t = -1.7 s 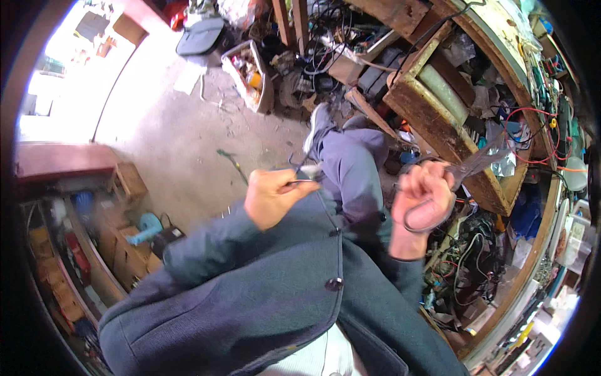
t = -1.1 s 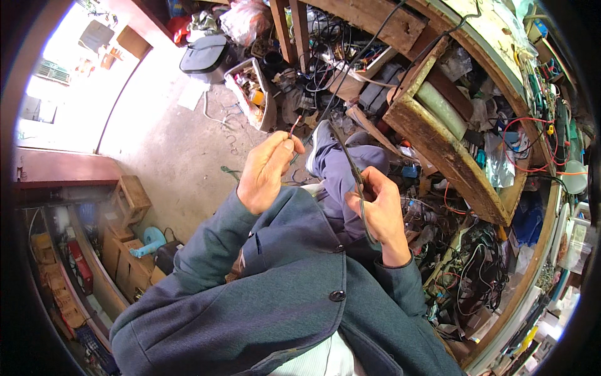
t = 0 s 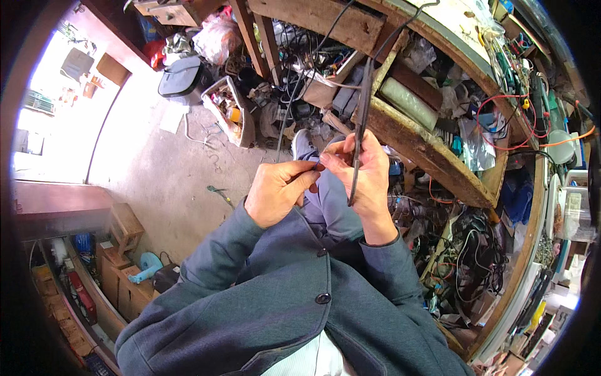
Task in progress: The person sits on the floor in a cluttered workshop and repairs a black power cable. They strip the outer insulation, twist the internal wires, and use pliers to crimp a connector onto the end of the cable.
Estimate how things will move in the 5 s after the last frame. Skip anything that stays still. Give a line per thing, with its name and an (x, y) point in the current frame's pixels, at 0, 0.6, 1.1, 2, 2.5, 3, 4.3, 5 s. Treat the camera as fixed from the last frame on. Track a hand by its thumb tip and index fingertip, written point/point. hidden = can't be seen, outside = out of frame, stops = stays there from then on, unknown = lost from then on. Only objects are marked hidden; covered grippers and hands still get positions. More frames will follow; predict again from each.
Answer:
large dark metal scissors: (360, 130) (361, 140) (364, 150) (437, 123) (426, 124) (430, 126) hidden hidden
short piece of thin wire: (318, 165) (319, 161) (287, 149) (373, 68) (426, 44) (468, 30) (428, 84) (413, 103)
left hand: (311, 174)/(319, 170) (308, 165)/(310, 161) (284, 149)/(282, 149) (367, 79)/(368, 73) (460, 36)/(456, 33) (468, 32)/(465, 28) (427, 92)/(428, 98) (406, 101)/(405, 117)
right hand: (324, 158)/(344, 149) (330, 168)/(347, 157) (360, 171)/(372, 163) (440, 145)/(446, 138) (431, 144)/(437, 138) (437, 142)/(439, 134) (445, 97)/(438, 85) (427, 108)/(429, 106)

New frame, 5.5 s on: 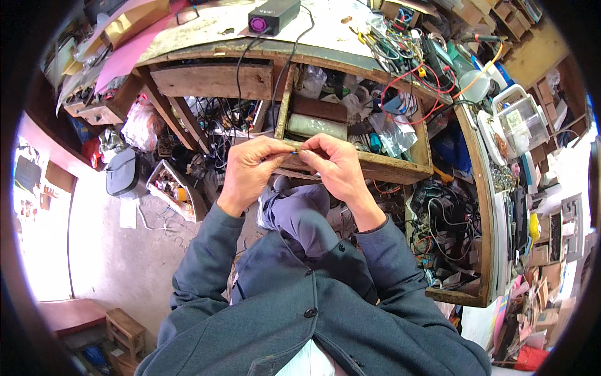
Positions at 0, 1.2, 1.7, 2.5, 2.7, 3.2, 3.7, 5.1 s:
short piece of thin wire: (296, 150) (310, 155) (361, 138) (360, 139) (361, 138) (365, 136) (373, 123) hidden
grey metal needle-nose pliers: hidden hidden hidden hidden hidden hidden (311, 123) (289, 153)
left hand: (285, 157)/(289, 147) (305, 158)/(303, 156) (356, 58)/(349, 57) (374, 55)/(368, 53) (371, 51)/(367, 51) (353, 25)/(347, 23) (301, 122)/(314, 125) (292, 163)/(297, 162)
right hand: (301, 154)/(302, 153) (319, 160)/(320, 153) (366, 139)/(366, 139) (366, 141)/(367, 141) (367, 140)/(368, 140) (370, 137)/(370, 138) (377, 127)/(377, 128) (345, 114)/(347, 108)

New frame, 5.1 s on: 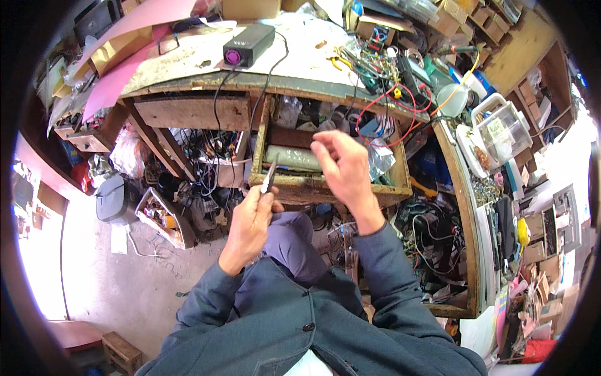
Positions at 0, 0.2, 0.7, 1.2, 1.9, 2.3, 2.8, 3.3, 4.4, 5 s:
short piece of thin wire: hidden hidden hidden hidden hidden (245, 177) (242, 180) (232, 176) hidden hidden
grey metal needle-nose pliers: (267, 186) (242, 199) (209, 229) (228, 219) (233, 194) (239, 200) (240, 207) (230, 206) (196, 224) (185, 208)
yellow-handled cutting pliers: (340, 63) (340, 63) (343, 63) (364, 45) (297, 170) (266, 193) (259, 193) (242, 194) (218, 196) (218, 214)
left hand: (269, 196)/(275, 194) (245, 211)/(252, 210) (213, 238)/(221, 236) (229, 228)/(240, 228) (234, 204)/(247, 208) (243, 209)/(252, 216) (245, 213)/(253, 224) (233, 213)/(243, 223) (204, 231)/(216, 229) (197, 208)/(202, 207)
right hand: (318, 145)/(320, 138) (332, 82)/(334, 81) (345, 54)/(348, 57) (378, 37)/(370, 41) (299, 182)/(300, 178) (270, 201)/(280, 194) (256, 198)/(275, 203) (244, 197)/(259, 206) (215, 198)/(228, 209) (217, 218)/(218, 229)

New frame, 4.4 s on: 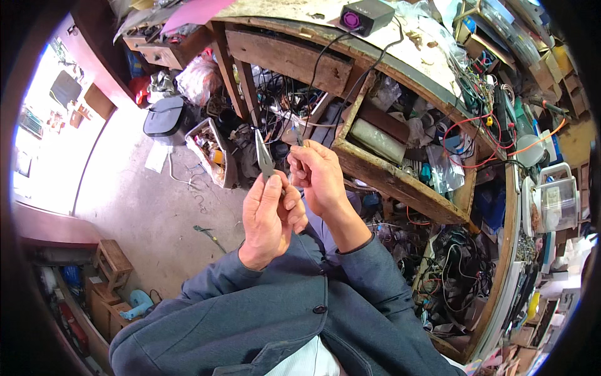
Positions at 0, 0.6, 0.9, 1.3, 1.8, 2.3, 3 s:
short piece of thin wire: hidden hidden hidden hidden hidden (300, 174) (318, 141)
grey metal needle-nose pliers: (266, 165) (258, 145) (257, 147) (249, 146) (257, 151) (279, 162) (297, 174)
yellow-handled cutting pliers: (301, 146) (298, 164) (305, 160) (309, 168) (329, 159) (324, 171) (345, 146)
left hand: (271, 176)/(285, 179) (273, 149)/(277, 151) (272, 152)/(277, 155) (264, 153)/(268, 155) (271, 159)/(274, 162) (291, 169)/(295, 177) (303, 185)/(313, 194)
right hand: (294, 147)/(303, 163) (290, 168)/(286, 180) (295, 164)/(304, 181) (308, 174)/(317, 176) (316, 166)/(339, 171) (304, 179)/(311, 165) (324, 148)/(330, 142)

